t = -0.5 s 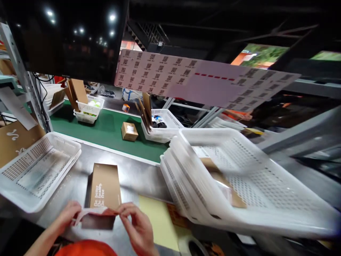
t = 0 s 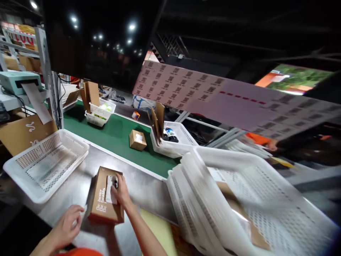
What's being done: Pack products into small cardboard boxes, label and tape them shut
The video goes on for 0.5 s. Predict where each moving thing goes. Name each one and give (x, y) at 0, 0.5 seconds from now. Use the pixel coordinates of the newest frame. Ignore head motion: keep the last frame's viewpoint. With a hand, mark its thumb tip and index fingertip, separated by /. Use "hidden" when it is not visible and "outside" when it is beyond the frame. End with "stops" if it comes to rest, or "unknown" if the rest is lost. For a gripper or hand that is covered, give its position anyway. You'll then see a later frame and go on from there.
small cardboard box with white print: (106, 196) (105, 181)
left hand: (79, 224)/(80, 227) (85, 230)/(90, 230)
right hand: (114, 186)/(114, 174) (109, 186)/(107, 175)

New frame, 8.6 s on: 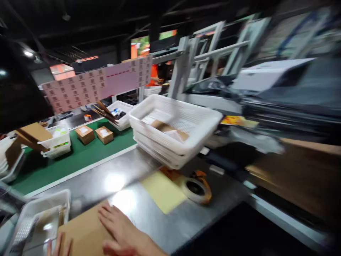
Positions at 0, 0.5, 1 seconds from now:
larger brown cardboard box: (85, 233) (100, 226) (114, 220)
orange tape dispenser with tape roll: (196, 187) (197, 184) (135, 197)
right hand: (104, 249)/(97, 218) (202, 187)/(210, 190) (154, 203)/(143, 193)

